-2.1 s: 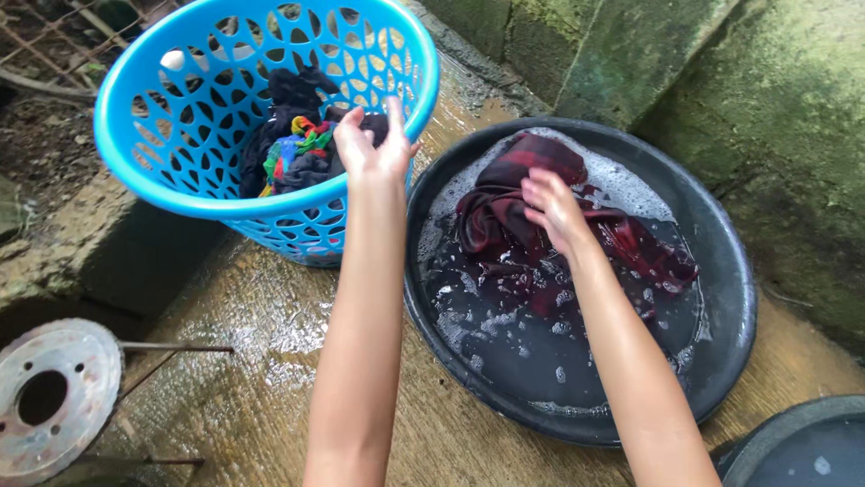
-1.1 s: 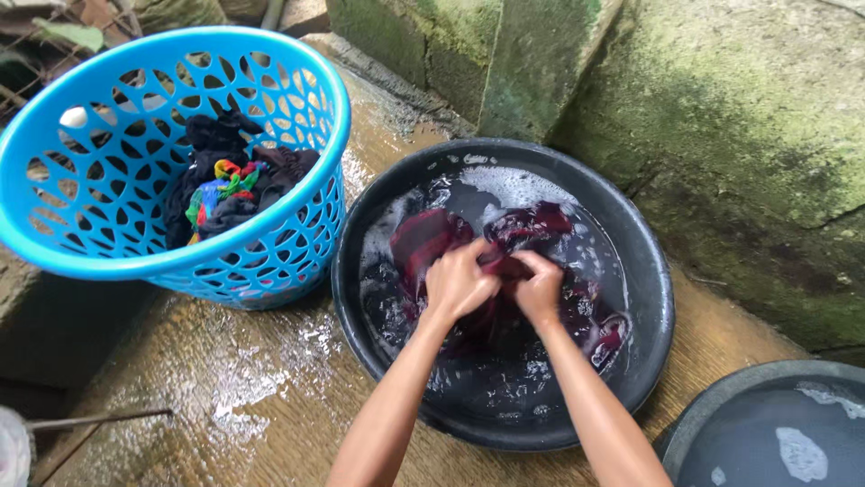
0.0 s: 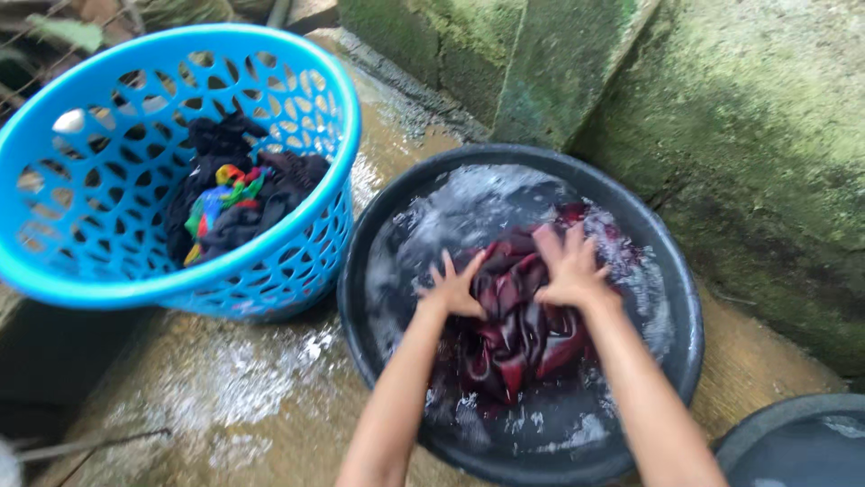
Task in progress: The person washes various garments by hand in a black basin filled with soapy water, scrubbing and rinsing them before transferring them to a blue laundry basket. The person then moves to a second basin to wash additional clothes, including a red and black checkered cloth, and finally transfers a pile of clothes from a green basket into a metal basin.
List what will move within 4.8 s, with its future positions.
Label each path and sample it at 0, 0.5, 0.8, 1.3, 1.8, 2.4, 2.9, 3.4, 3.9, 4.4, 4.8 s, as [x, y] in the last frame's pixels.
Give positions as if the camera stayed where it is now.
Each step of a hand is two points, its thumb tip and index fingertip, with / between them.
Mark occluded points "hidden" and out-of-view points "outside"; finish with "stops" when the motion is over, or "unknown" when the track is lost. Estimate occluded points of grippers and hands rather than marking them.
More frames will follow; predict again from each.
red and black checkered cloth: [520, 311] [531, 325] [519, 335] [528, 311] [547, 227] [568, 176] [605, 218] [562, 161] [570, 244] [573, 149] [536, 245]
left hand: [484, 320]/[480, 256] [473, 295]/[451, 265] [470, 274]/[469, 256] [559, 343]/[522, 238] [529, 335]/[462, 252] [554, 313]/[491, 226] [560, 362]/[488, 212] [556, 315]/[524, 240] [611, 327]/[578, 254] [632, 311]/[579, 233] [587, 361]/[545, 304]
right hand: [538, 299]/[542, 230] [508, 275]/[499, 251] [523, 290]/[520, 256] [527, 293]/[528, 279] [586, 223]/[562, 219] [524, 357]/[525, 285] [608, 263]/[592, 231] [703, 205]/[649, 164] [591, 297]/[573, 286] [555, 318]/[517, 318] [584, 278]/[531, 258]

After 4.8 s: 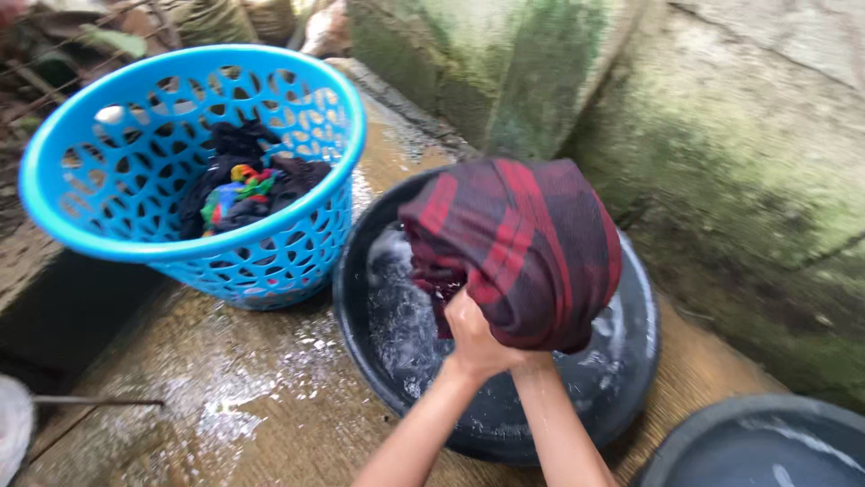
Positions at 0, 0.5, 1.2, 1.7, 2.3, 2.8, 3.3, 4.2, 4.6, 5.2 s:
red and black checkered cloth: [516, 250] [470, 172] [265, 153] [267, 151] [188, 159] [208, 303] stops
bright blue laundry basket: [203, 169] [203, 169] [203, 169] [203, 169] [203, 169] [211, 167] [229, 160] [138, 309] stops
black plastic basin: [495, 314] [495, 314] [495, 314] [495, 314] [495, 314] [495, 314] [495, 314] [495, 314] [490, 304] [517, 316]
left hand: [548, 334]/[513, 281] [466, 247]/[374, 212] [478, 344]/[465, 325] [387, 215]/[351, 227] [252, 94]/[233, 77] [336, 201]/[324, 209] [313, 273]/[315, 281] [411, 452]/[392, 411] [464, 446]/[443, 459] [489, 474]/outside
right hand: [554, 275]/[510, 257] [518, 130]/[458, 121] [545, 300]/[528, 305] [499, 183]/[492, 176] [474, 251]/[470, 250] [343, 175]/[350, 185] [342, 258]/[388, 256] [419, 445]/[408, 449] [576, 449]/[574, 455] [625, 480]/outside

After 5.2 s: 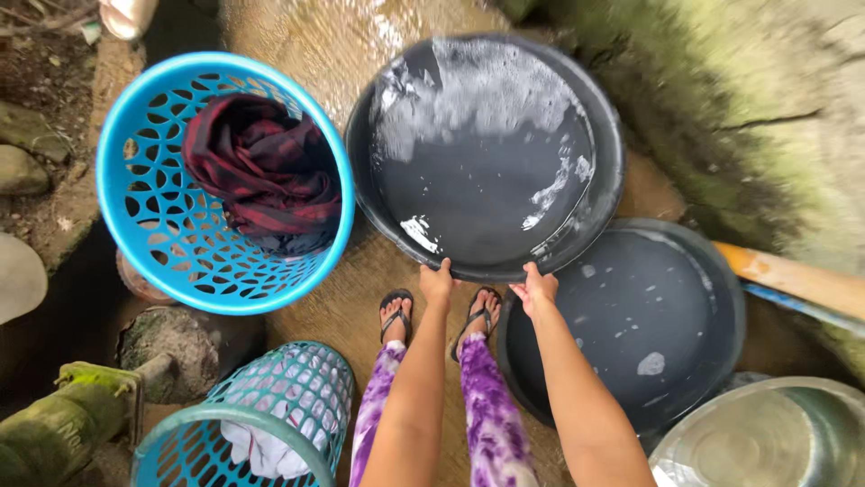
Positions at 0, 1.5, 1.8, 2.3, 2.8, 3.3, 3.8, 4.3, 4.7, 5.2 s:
bright blue laundry basket: [226, 183] [226, 183] [226, 183] [226, 183] [226, 183] [226, 183] [289, 229] [336, 273] [390, 299] [401, 304]
black plastic basin: [484, 157] [511, 184] [496, 160] [518, 148] [537, 115] [477, 278] stops
teal laundry basket: [246, 422] [246, 422] [246, 422] [246, 422] [246, 422] [246, 422] [246, 422] [246, 422] [249, 473] [260, 481]
left hand: [448, 258]/[438, 264] [406, 194]/[416, 198] [398, 198]/[410, 197] [450, 203]/[459, 202] [458, 203]/[468, 206] [373, 264]/[359, 275] [307, 285]/[312, 278] [360, 358]/[366, 357] [353, 433]/[356, 421] outside
right hand: [525, 262]/[530, 269] [497, 145]/[504, 137] [462, 152]/[470, 115] [491, 132]/[531, 126] [527, 191]/[562, 168] [453, 243]/[453, 236] [358, 246]/[366, 228] [409, 333]/[416, 317] [458, 360]/[459, 342] [451, 367]/[450, 356]

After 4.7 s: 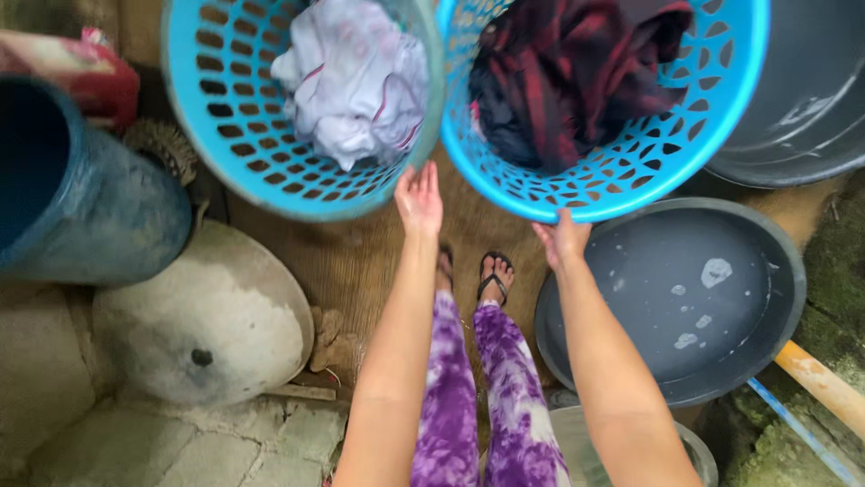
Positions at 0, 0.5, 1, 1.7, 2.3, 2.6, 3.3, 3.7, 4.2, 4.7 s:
bright blue laundry basket: [599, 92] [585, 116] [545, 159] [426, 235] [376, 258] [373, 248] stops
black plastic basin: [672, 302] [672, 302] [672, 302] [672, 302] [672, 302] [662, 317] [620, 300] [630, 302] [638, 318] [650, 337]
teal laundry basket: [304, 92] [283, 119] [279, 98] stops
left hand: [406, 172]/[412, 167] [262, 193]/[266, 193] [459, 235]/[431, 222] [347, 293]/[329, 290] [447, 332]/[445, 313] [539, 329]/[527, 305] [518, 288]/[507, 274] [511, 282]/[500, 266] [513, 288]/[497, 272] [530, 310]/[513, 287]
right hand: [560, 210]/[569, 199] [539, 211]/[539, 203] [493, 243]/[488, 236] [486, 336]/[506, 312] [464, 335]/[463, 323] [545, 377]/[544, 368] [543, 361]/[541, 357] [529, 358]/[522, 351] [525, 375]/[517, 365] [540, 396]/[530, 389]

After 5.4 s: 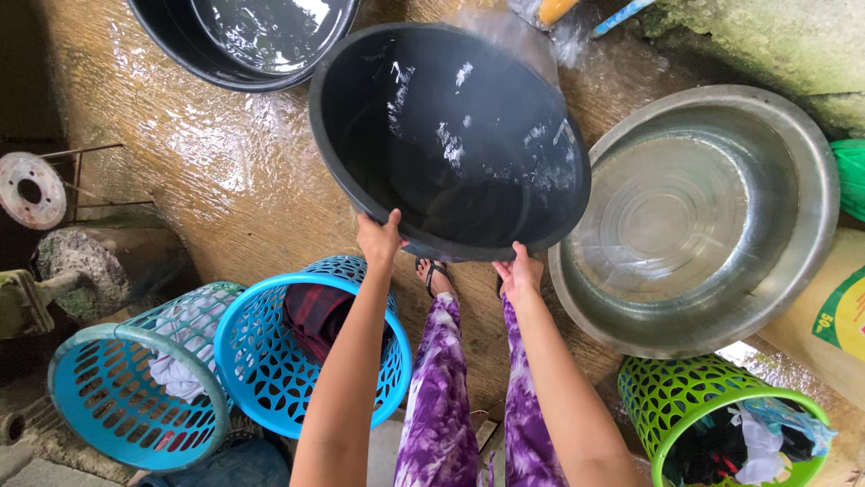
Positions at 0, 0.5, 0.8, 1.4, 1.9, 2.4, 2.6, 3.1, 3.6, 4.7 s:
black plastic basin: [243, 32] [243, 32] [243, 32] [243, 32] [243, 32] [243, 32] [243, 32] [243, 32] [243, 32] [165, 46]
black plastic basin: [450, 142] [459, 123] [429, 123] [417, 113] [410, 112] [411, 101] [409, 110] [387, 17] outside [382, 17]
left hand: [398, 211]/[378, 217] [410, 138]/[392, 151] [431, 77]/[411, 96] [436, 13]/[411, 31] [396, 5]/[379, 31] outside/[395, 10] [408, 16]/[387, 30] [321, 59]/[306, 62] [212, 12]/[210, 15] [244, 81]/[243, 118]
right hand: [516, 241]/[511, 249] [479, 196]/[508, 176] [503, 155]/[531, 146] [502, 101]/[522, 106] [476, 85]/[502, 86] [497, 62]/[519, 66] [488, 80]/[511, 71] [414, 97]/[398, 72] [209, 35]/outside [349, 170]/[333, 131]

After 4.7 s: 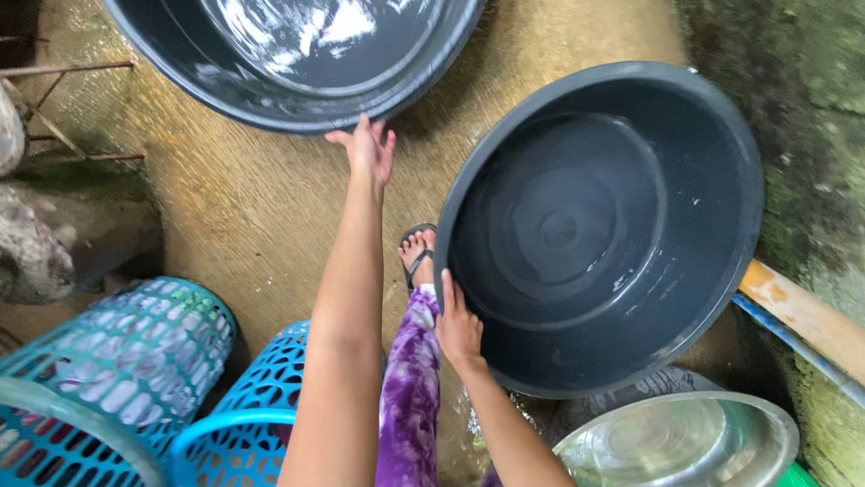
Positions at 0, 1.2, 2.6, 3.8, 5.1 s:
bright blue laundry basket: [250, 426] [250, 426] [363, 471] outside [417, 474]
black plastic basin: [297, 41] [449, 187] stops
black plastic basin: [595, 227] [562, 298] stops
left hand: [363, 114]/[330, 138] [420, 361]/[415, 349] [429, 486]/[435, 483] outside outside/[518, 484]
right hand: [440, 318]/[449, 271] [493, 375]/[490, 356] [401, 435]/[390, 422] outside outside

